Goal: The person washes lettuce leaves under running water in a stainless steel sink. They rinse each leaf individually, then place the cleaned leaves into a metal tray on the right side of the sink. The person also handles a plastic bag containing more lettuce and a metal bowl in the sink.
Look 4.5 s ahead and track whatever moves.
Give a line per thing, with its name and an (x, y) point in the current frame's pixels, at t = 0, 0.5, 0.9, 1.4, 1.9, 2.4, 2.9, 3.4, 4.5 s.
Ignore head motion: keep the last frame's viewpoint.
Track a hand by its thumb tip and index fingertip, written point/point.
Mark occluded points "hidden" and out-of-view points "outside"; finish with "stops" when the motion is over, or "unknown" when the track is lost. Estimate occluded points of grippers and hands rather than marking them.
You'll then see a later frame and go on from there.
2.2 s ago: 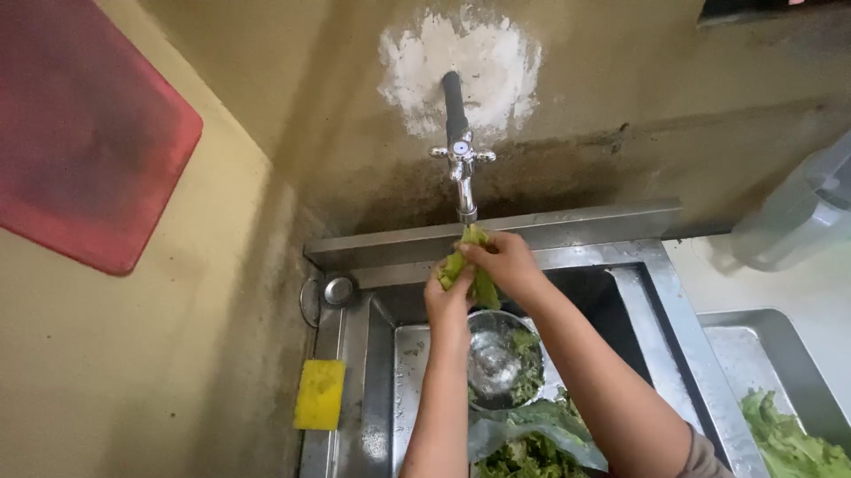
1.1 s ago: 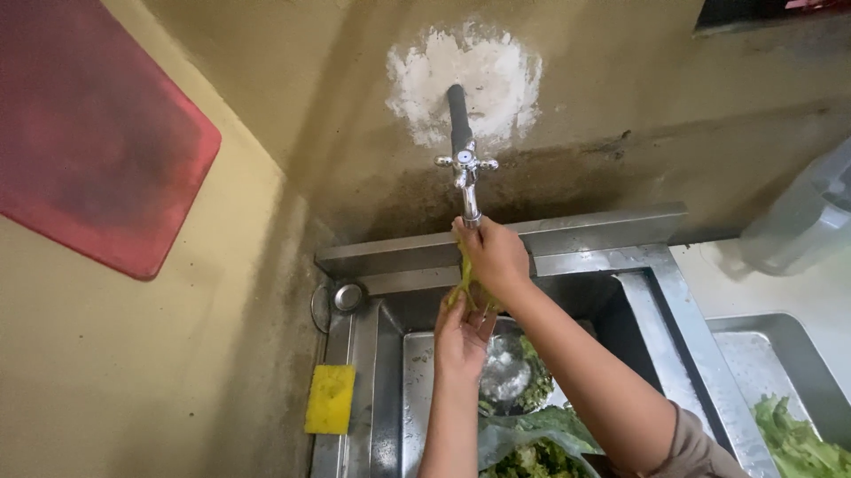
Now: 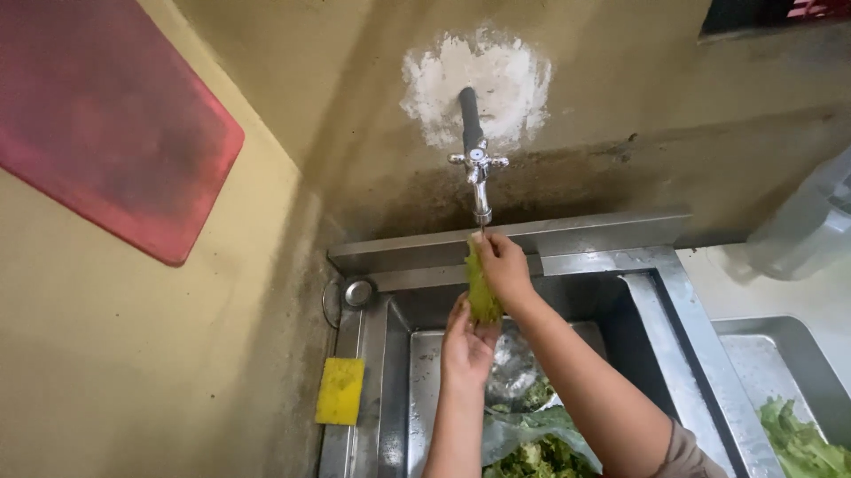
large green lettuce leaf: (481, 283) (482, 277) (471, 262) (471, 261) (486, 310) (503, 443) outside outside outside
left hand: (467, 302)/(468, 295) (467, 310)/(465, 309) (453, 315)/(465, 316) (470, 288)/(473, 279) (472, 328)/(463, 317) (495, 451)/(495, 418) outside/(504, 464) outside/(497, 454) outside/(515, 477)
right hand: (479, 236)/(478, 242) (486, 240)/(478, 247) (469, 261)/(475, 238) (469, 251)/(475, 234) (485, 302)/(484, 292) (499, 437)/(498, 430) outside/(520, 467) outside outside/(586, 472)

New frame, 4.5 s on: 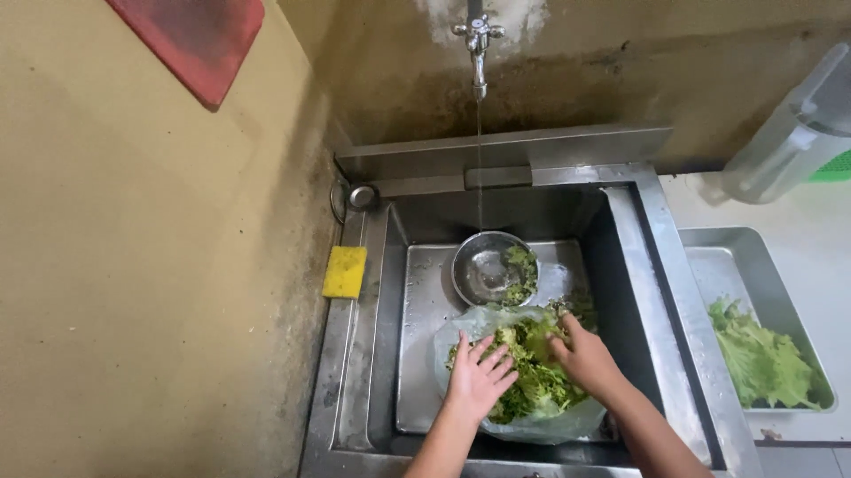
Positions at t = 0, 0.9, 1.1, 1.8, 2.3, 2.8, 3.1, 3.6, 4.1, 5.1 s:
large green lettuce leaf: (537, 345) (521, 318) (532, 354) (537, 348) (522, 351) (515, 349) (513, 313) (512, 328) (512, 337) (521, 349)
left hand: (463, 332)/(494, 338) (462, 328)/(488, 334) (458, 337)/(485, 341) (470, 335)/(495, 339) (471, 335)/(494, 343) (457, 335)/(482, 342) (459, 333)/(485, 336) (463, 339)/(490, 347) (466, 348)/(494, 356) (516, 371)/(504, 347)
right hand: (550, 337)/(553, 332) (553, 301)/(537, 298) (551, 335)/(543, 326) (565, 343)/(548, 333) (554, 354)/(536, 343) (543, 342)/(529, 331) (539, 322)/(521, 315) (546, 337)/(521, 321) (541, 334)/(520, 326) (534, 349)/(537, 357)

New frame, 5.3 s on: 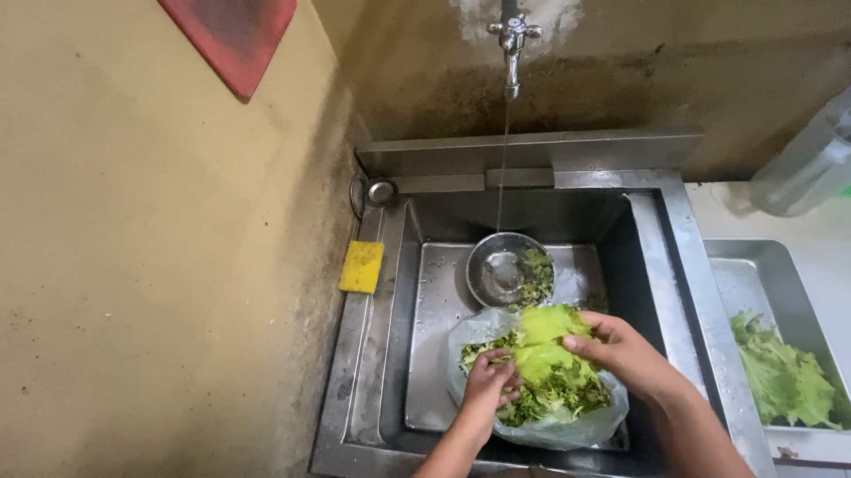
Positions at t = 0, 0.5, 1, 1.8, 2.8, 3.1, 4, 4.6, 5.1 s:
large green lettuce leaf: (547, 341) (546, 336) (536, 343) (551, 375) (532, 344) (529, 369) (543, 385) (536, 374) (545, 387)
left hand: (513, 361)/(508, 354) (504, 369)/(505, 363) (502, 367)/(504, 365) (504, 365)/(507, 365) (503, 368)/(506, 365) (504, 364)/(500, 369) (502, 370)/(503, 371) stops
right hand: (561, 343)/(545, 337) (556, 341)/(548, 310) (549, 340)/(551, 340) (566, 356)/(567, 350) (550, 358)/(532, 337) (543, 343)/(530, 339) (561, 379)/(548, 361) (553, 370)/(543, 348) (574, 375)/(556, 362)

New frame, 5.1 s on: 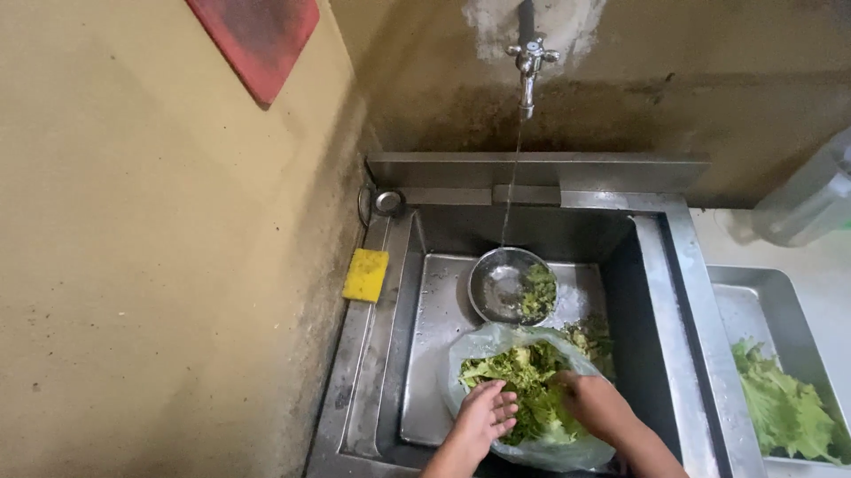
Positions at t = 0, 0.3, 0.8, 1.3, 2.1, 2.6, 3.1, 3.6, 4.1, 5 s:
large green lettuce leaf: (545, 404) (537, 372) (531, 374) (537, 370) (541, 408) (546, 404) (555, 404) (558, 399) (562, 401) (557, 359)
left hand: (498, 383)/(502, 381) (500, 383)/(504, 384) (501, 387)/(504, 384) (499, 387)/(499, 385) (498, 386)/(503, 387) (499, 385)/(501, 384) (500, 387)/(504, 386) (501, 385)/(503, 385) (500, 385)/(504, 385) (536, 373)/(532, 359)
right hand: (575, 394)/(557, 379) (556, 366)/(539, 348) (552, 364)/(532, 351) (561, 365)/(543, 348) (553, 397)/(547, 390) (559, 392)/(556, 385) (579, 395)/(562, 391) (584, 389)/(566, 387) (586, 384)/(567, 375) (583, 331)/(574, 319)

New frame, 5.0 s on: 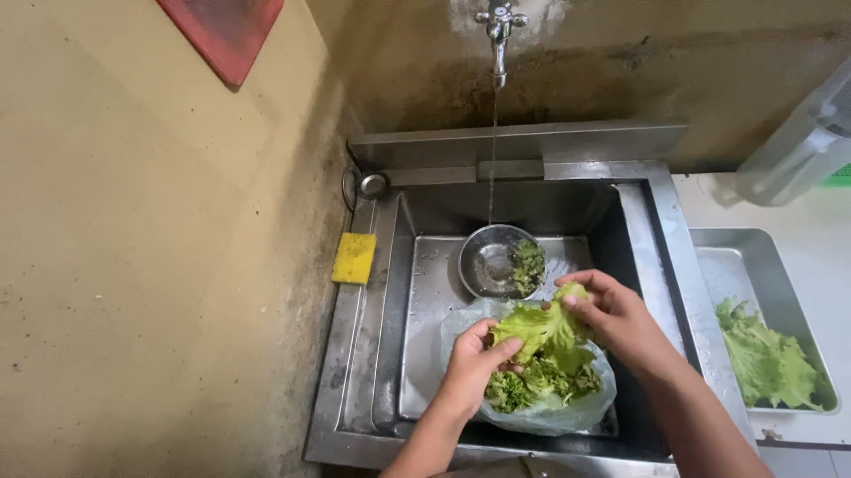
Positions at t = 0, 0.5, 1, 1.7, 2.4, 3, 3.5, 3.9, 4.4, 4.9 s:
large green lettuce leaf: (543, 329) (544, 331) (552, 348) (769, 383) (771, 357) (780, 357) stops
ruffled lettuce leaf with pale stem: hidden hidden hidden hidden hidden hidden hidden hidden (518, 360) (491, 354)
left hand: (521, 343)/(517, 330) (504, 338)/(502, 337) (513, 351)/(509, 347) (519, 349)/(517, 351) (494, 352)/(492, 350) (508, 401)/(498, 376) (480, 374)/(484, 366) (499, 361)/(493, 341) (508, 362)/(503, 328) (488, 367)/(492, 365)
right hand: (563, 299)/(555, 288) (587, 284)/(577, 307) (595, 339)/(597, 340) (811, 392)/(823, 399) (814, 396)/(816, 391) (804, 388)/(819, 384) (551, 389)/(545, 386) (536, 435)/(544, 400) (539, 355)/(543, 385) (527, 375)/(525, 363)

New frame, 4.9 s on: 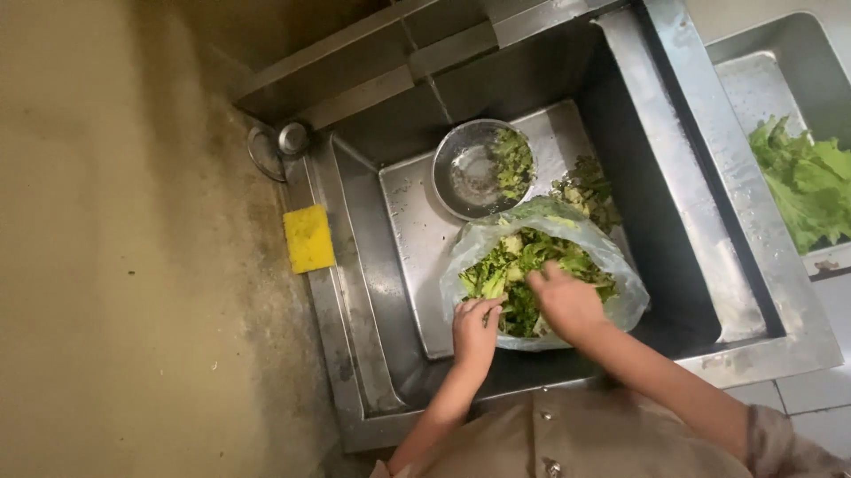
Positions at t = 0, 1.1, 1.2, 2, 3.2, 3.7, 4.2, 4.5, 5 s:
ruffled lettuce leaf with pale stem: (497, 287) (520, 304) (517, 299) (505, 298) (518, 291) (522, 287) (520, 293) (519, 292) (514, 292)
left hand: (498, 305)/(502, 300) (510, 308)/(509, 294) (505, 298)/(501, 290) (515, 320)/(477, 303) (520, 309)/(516, 299) (494, 283)/(489, 277) (520, 306)/(520, 299) (505, 297)/(499, 292) (515, 300)/(490, 301)
right hand: (542, 295)/(537, 283) (560, 307)/(547, 269) (566, 306)/(551, 268) (580, 309)/(576, 316) (549, 302)/(553, 290) (569, 291)/(557, 272) (533, 307)/(552, 281) (542, 299)/(546, 294) (538, 307)/(542, 285)

